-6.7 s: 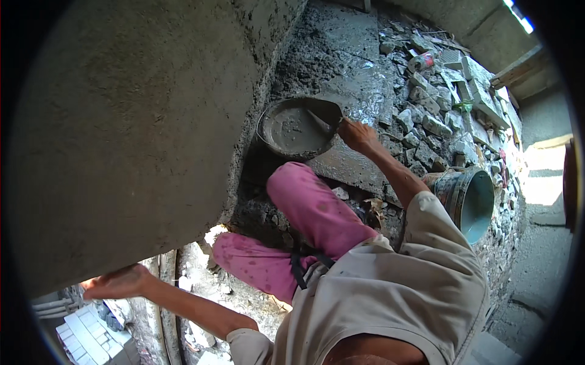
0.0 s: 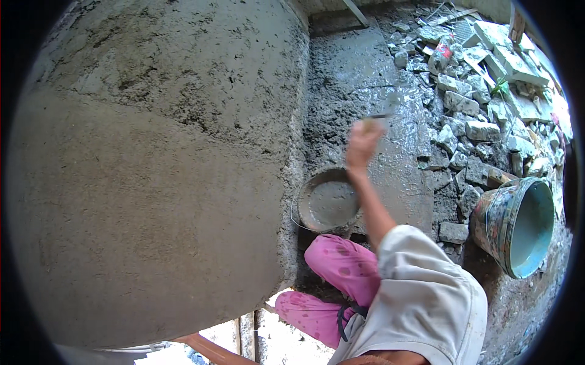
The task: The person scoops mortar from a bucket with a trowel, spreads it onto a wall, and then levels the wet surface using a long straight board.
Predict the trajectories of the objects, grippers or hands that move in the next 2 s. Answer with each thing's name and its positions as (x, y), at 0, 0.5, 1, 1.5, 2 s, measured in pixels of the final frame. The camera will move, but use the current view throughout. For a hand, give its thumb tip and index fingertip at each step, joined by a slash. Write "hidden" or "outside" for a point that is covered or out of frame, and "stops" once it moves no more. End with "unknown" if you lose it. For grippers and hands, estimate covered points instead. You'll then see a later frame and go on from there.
wooden-handled steel trowel: (375, 119) (271, 155) (354, 216) (366, 158) (191, 154)
right hand: (360, 121)/(365, 122) (300, 190)/(302, 174) (363, 213)/(369, 206) (383, 186)/(377, 177) (192, 181)/(197, 161)

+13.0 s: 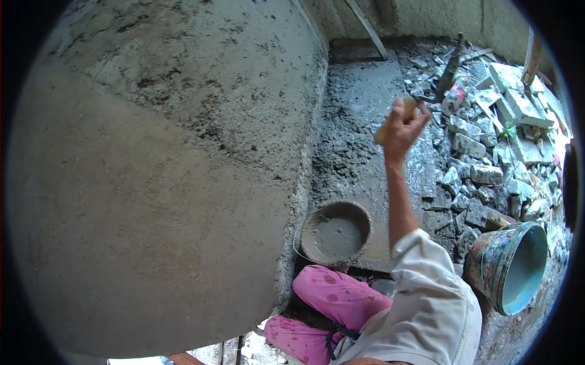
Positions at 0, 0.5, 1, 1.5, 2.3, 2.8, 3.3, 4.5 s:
wooden-handled steel trowel: (435, 96) (224, 219) (482, 190) (483, 170) (354, 77) (362, 157) (375, 216) (268, 86)
small black mortar bucket: (335, 234) (335, 234) (335, 234) (335, 234) (335, 234) (348, 216) (348, 216) (334, 231)
right hand: (396, 101)/(409, 102) (236, 273)/(236, 250) (459, 236)/(462, 209) (475, 185)/(473, 178) (354, 93)/(356, 94) (387, 148)/(386, 146) (379, 206)/(379, 207) (272, 107)/(279, 98)

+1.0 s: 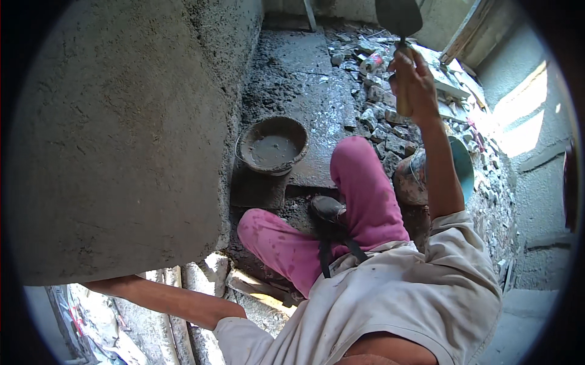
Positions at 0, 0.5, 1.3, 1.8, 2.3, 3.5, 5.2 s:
wooden-handled steel trowel: (401, 32) (400, 59) (296, 24) (293, 83) (307, 131) (230, 16) (214, 5)
small black mortar bucket: (272, 146) (272, 146) (272, 146) (281, 133) (282, 131) (267, 150) (272, 143)
right hand: (397, 54)/(393, 52) (396, 65)/(393, 68) (294, 33)/(294, 36) (315, 75)/(314, 76) (310, 121)/(309, 126) (231, 30)/(235, 27) (217, 22)/(220, 18)

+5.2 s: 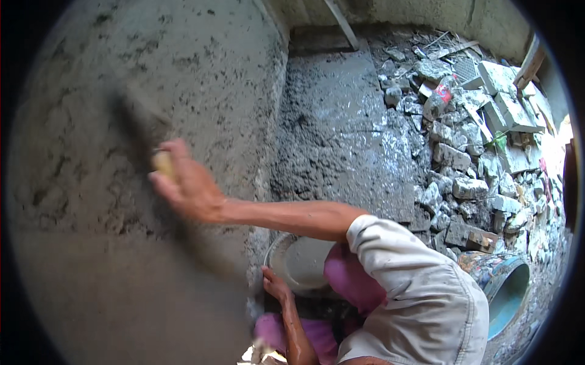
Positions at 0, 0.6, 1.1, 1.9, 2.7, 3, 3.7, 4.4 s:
wooden-handled steel trowel: (154, 130) (267, 179) (334, 207) (204, 56) (329, 245) (330, 172) (197, 65) (301, 258)
small black mortar bucket: (303, 261) (310, 254) (307, 256) (312, 264) (309, 257) (302, 265) (304, 278) (304, 263)
left hand: (262, 268)/(272, 269) (266, 263)/(272, 263) (260, 259)/(269, 263) (268, 273)/(277, 277) (262, 257)/(269, 262) (255, 263)/(259, 265) (262, 274)/(270, 277) (278, 307)/(275, 296)
right hand: (169, 168)/(175, 143) (344, 239)/(342, 230) (357, 204)/(354, 211) (192, 118)/(205, 99) (349, 245)/(349, 246) (361, 179)/(352, 184) (199, 92)/(213, 71) (319, 232)/(301, 231)

